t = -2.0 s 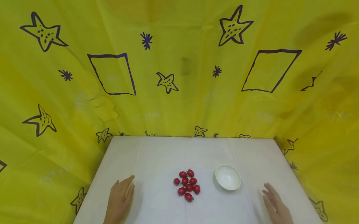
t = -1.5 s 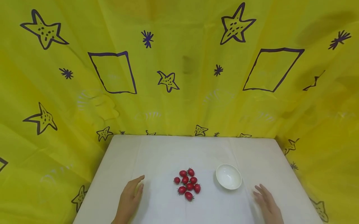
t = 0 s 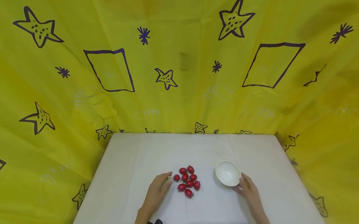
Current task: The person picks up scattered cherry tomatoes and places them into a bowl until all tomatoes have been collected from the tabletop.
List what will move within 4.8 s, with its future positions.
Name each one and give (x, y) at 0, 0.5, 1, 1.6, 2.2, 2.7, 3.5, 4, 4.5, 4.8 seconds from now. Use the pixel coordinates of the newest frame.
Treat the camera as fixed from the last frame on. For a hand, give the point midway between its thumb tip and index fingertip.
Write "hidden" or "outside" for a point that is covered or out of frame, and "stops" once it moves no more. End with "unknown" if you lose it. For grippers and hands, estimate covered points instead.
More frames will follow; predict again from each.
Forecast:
red cherry tomato: (176, 178) (176, 178) (177, 176) (176, 174) (179, 171) (186, 167) (200, 167) (208, 167) (217, 169) (221, 170)
left hand: (174, 178) (179, 179) (180, 177) (180, 176) (183, 172) (191, 169) (204, 168) (213, 168) (222, 169) (226, 171)

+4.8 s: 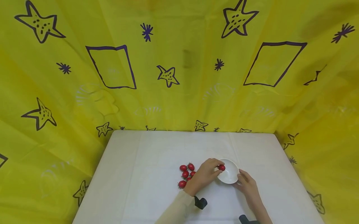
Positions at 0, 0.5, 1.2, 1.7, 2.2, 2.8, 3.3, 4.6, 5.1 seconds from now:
red cherry tomato: (222, 167) (225, 172) stops
left hand: (226, 169) (230, 174) (230, 176) (230, 176) (224, 173) (209, 174) (195, 175) (190, 175) (190, 174)

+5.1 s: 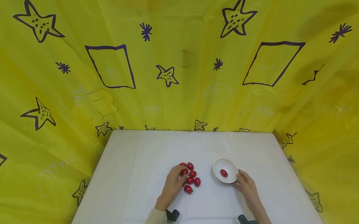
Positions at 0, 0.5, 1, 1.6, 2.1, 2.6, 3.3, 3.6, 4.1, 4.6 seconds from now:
red cherry tomato: (184, 172) (188, 169) (196, 169) (212, 171) (219, 170) (224, 169) (224, 168) (225, 169) stops
left hand: (189, 173) (194, 170) (202, 170) (217, 172) (225, 171) (229, 170) (229, 170) (229, 171) (231, 172) (230, 174)

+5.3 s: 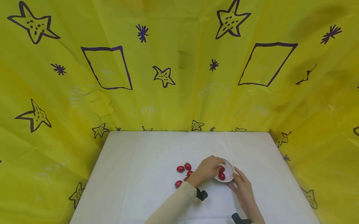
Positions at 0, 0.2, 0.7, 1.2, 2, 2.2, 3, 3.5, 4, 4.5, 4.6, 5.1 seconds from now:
red cherry tomato: (178, 184) (178, 184) (178, 184) (178, 184) (178, 184) (178, 184) (179, 184) (179, 183) (179, 180) (185, 176) (187, 176) (195, 171)
left hand: (226, 167) (223, 167) (209, 168) (193, 170) (183, 180) (183, 183) (183, 185) (183, 185) (183, 182) (188, 178) (190, 177) (200, 174)

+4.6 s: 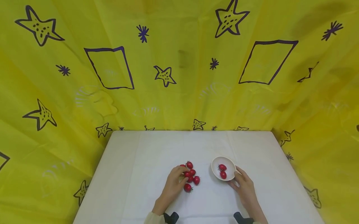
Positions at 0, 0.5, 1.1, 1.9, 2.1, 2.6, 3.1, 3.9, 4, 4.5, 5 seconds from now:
red cherry tomato: (188, 174) (197, 170) (208, 168) (218, 168) (219, 168) (219, 173) stops
left hand: (191, 176) (201, 172) (213, 170) (222, 169) (222, 170) (224, 173) (224, 172) (208, 166) (205, 167) (193, 169) (187, 168)

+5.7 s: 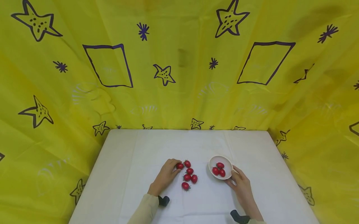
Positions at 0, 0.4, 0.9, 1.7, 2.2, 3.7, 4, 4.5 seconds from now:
red cherry tomato: (179, 166) (181, 165) (184, 163) (194, 161) (203, 161) (223, 167) (226, 169) (226, 171)
left hand: (184, 167) (184, 167) (188, 165) (198, 163) (207, 162) (228, 169) (230, 171) (230, 171)

